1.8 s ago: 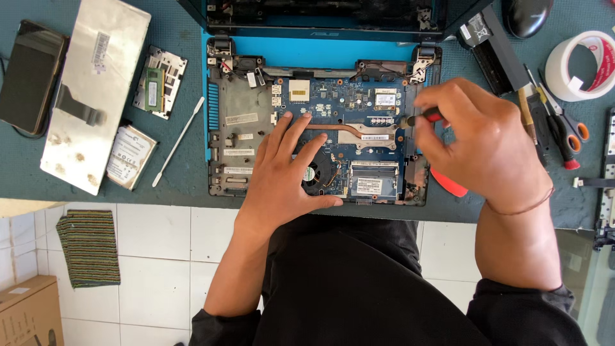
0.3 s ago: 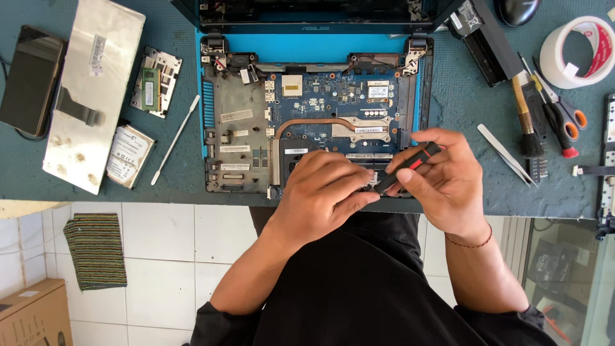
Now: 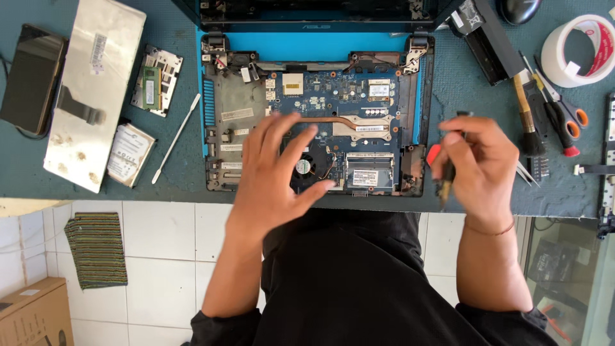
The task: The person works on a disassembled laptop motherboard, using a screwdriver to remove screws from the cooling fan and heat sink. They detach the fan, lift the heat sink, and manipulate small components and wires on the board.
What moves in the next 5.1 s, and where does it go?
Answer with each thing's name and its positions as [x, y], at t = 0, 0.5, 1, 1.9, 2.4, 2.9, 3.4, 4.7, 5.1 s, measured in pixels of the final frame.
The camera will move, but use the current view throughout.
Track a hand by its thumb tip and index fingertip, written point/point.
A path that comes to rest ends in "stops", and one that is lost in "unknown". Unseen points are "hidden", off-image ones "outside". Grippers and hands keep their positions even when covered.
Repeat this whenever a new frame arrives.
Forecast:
black and red screwdriver: [451, 161] [445, 135] [443, 133] hidden hidden hidden hidden hidden hidden
laptop cooling fan: [305, 166] [305, 166] [305, 166] [305, 166] [305, 166] [303, 166] [301, 166] [232, 135] [226, 141]
left hand: [332, 181]/[315, 129] [323, 131]/[330, 129] [325, 123]/[336, 117] [325, 120]/[322, 122] [321, 121]/[317, 117] [313, 195]/[305, 132] [305, 196]/[303, 140] [203, 142]/[241, 138] [205, 147]/[204, 128]
right hand: [452, 133]/[444, 131] [435, 128]/[451, 111] [435, 129]/[442, 106] [385, 138]/[389, 114] [384, 134]/[390, 113] [382, 134]/[391, 111] [384, 133]/[392, 112] [384, 132]/[388, 110] [384, 130]/[387, 110]

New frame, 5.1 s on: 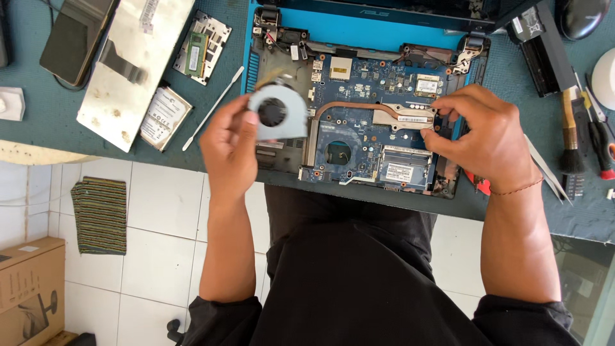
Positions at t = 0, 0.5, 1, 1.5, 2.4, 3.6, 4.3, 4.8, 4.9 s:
laptop cooling fan: [277, 112] [254, 111] [262, 116] [279, 110] stops
heat sink with copper pipe: [379, 107] [379, 106] [381, 101] [381, 101] [361, 138] [368, 154] [381, 98] [378, 102] [378, 104]
left hand: [252, 117]/[251, 98] [250, 119]/[231, 97] [256, 121]/[238, 98] [295, 158]/[305, 150] [283, 127]/[288, 109] [289, 117]/[284, 91] [292, 135]/[283, 116] [293, 133]/[285, 122] [294, 131]/[286, 122]
right hand: [428, 126]/[435, 106] [429, 125]/[437, 106] [433, 114]/[442, 96] [435, 115]/[443, 96] [443, 97]/[443, 122] [441, 107]/[446, 137] [459, 105]/[450, 92] [449, 105]/[447, 96] [447, 106]/[446, 99]

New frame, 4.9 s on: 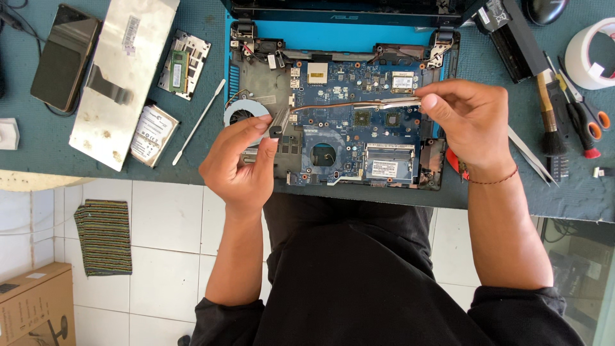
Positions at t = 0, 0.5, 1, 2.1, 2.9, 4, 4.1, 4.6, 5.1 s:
left hand: [271, 137]/[262, 129] [283, 139]/[269, 128] [273, 149]/[265, 127] [284, 159]/[253, 103] [292, 167]/[286, 150] [297, 172]/[286, 156] stops
right hand: [420, 100]/[420, 93] [419, 103]/[417, 99] [415, 110]/[414, 105] [413, 110]/[418, 92] [406, 124]/[417, 99] [405, 133]/[413, 106] [404, 132]/[413, 107] [402, 132]/[409, 112] [407, 131]/[411, 113]

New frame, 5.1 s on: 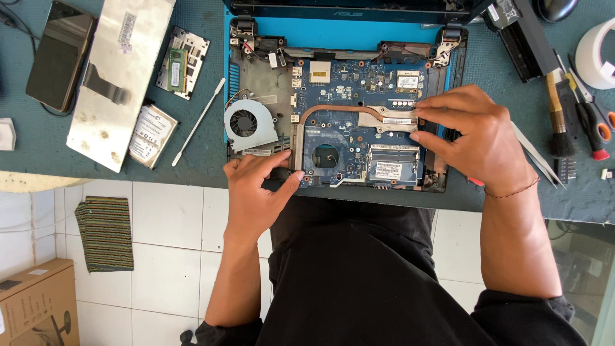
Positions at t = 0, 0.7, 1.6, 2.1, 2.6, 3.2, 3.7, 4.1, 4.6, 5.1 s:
laptop cooling fan: [249, 123] [249, 123] [243, 125] [240, 136] [327, 162] [330, 169] [325, 158] [323, 157] [319, 155] [315, 156]
heat sink with copper pipe: [363, 109] [362, 110] [351, 111] stops
left hand: [300, 174]/[291, 156] [300, 172]/[294, 155] [260, 130]/[231, 106] [242, 136]/[233, 126] [349, 192]/[360, 190] [338, 193]/[314, 134] [336, 182]/[310, 138] [316, 187]/[293, 132] [296, 158]/[294, 130] [292, 152]/[289, 129]
right hand: [413, 133]/[417, 114] [416, 134]/[417, 111] [403, 129]/[408, 106] [370, 139]/[371, 120] [352, 164]/[349, 130] [351, 171]/[344, 136] [335, 178]/[327, 132] [335, 174]/[331, 135] [336, 174]/[325, 119] [328, 174]/[311, 122]

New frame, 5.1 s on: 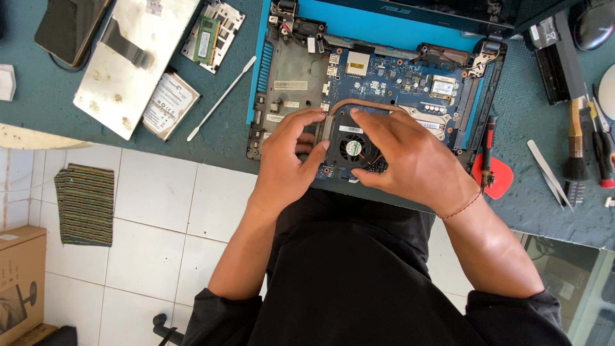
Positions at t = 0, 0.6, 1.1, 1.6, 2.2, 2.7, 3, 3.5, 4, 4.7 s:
black and red screwdriver: [488, 149] [488, 149] [488, 149] [488, 149] [488, 149] [488, 149] [488, 149] [505, 133] [453, 116] [424, 86]
laptop cooling fan: [354, 146] [353, 145] [350, 145] [351, 147] [351, 149] [356, 148] [356, 148] [356, 148] [369, 140] [360, 140]
left hand: [322, 140]/[323, 116] [319, 135]/[322, 116] [319, 135]/[325, 117] [320, 137]/[326, 112] [320, 135]/[326, 111] [336, 141]/[331, 112] [374, 160]/[374, 146] [432, 204]/[427, 199] [381, 166]/[374, 142] [372, 174]/[362, 115]
right hand: [355, 167]/[350, 112] [354, 166]/[356, 109] [350, 166]/[352, 112] [353, 167]/[361, 121] [354, 169]/[359, 124] [362, 168]/[370, 125] [416, 152]/[426, 153] [486, 145]/[490, 149] [434, 138]/[435, 134] [414, 126]/[411, 121]

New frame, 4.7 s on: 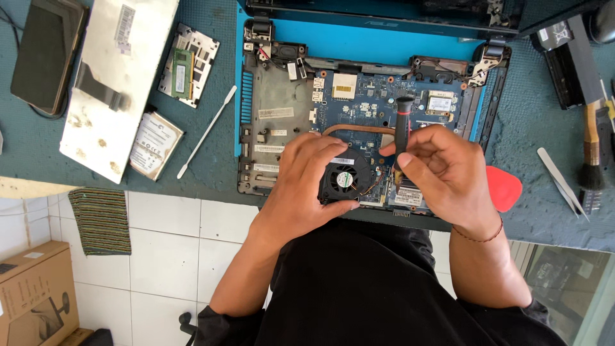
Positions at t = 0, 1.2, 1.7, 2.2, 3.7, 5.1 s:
black and red screwdriver: [402, 137] [443, 154] [473, 232] [484, 259] [500, 254] [601, 157]
left hand: [361, 206]/[346, 146] [350, 202]/[341, 157] [400, 219]/[402, 204] [400, 233]/[406, 228] [398, 230]/[400, 222] [442, 202]/[438, 164]
right hand: [402, 157]/[399, 150] [435, 154]/[435, 147] [439, 195]/[435, 197] [448, 205]/[435, 212] [465, 214]/[455, 210] [536, 141]/outside

